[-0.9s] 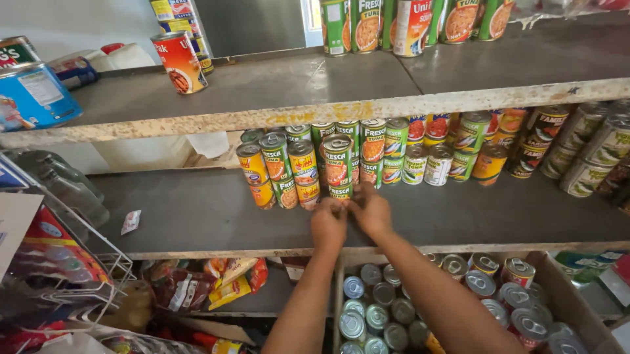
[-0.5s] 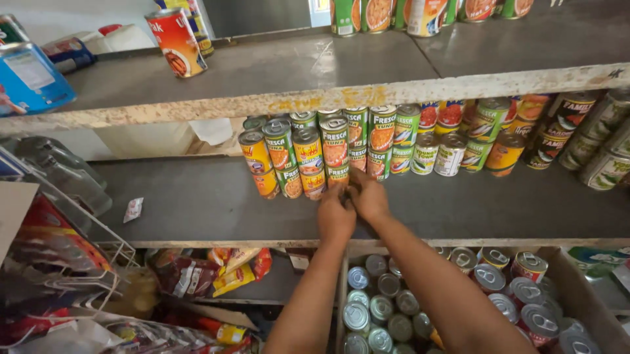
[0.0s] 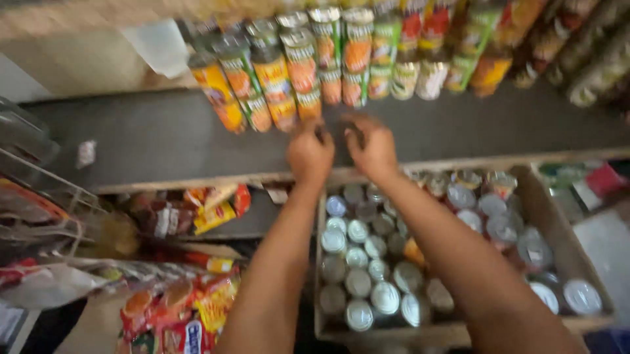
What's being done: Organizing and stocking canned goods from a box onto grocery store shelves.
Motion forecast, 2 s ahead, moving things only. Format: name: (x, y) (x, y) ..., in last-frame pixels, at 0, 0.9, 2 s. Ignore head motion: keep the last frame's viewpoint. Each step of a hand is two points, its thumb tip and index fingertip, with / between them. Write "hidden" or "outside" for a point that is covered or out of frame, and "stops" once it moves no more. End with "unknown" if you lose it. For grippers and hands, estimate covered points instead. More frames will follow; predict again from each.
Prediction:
left hand: (322, 128)/(318, 122) (355, 251)/(351, 223) (353, 262)/(349, 233)
right hand: (348, 133)/(346, 114) (367, 284)/(363, 252) (373, 264)/(385, 228)

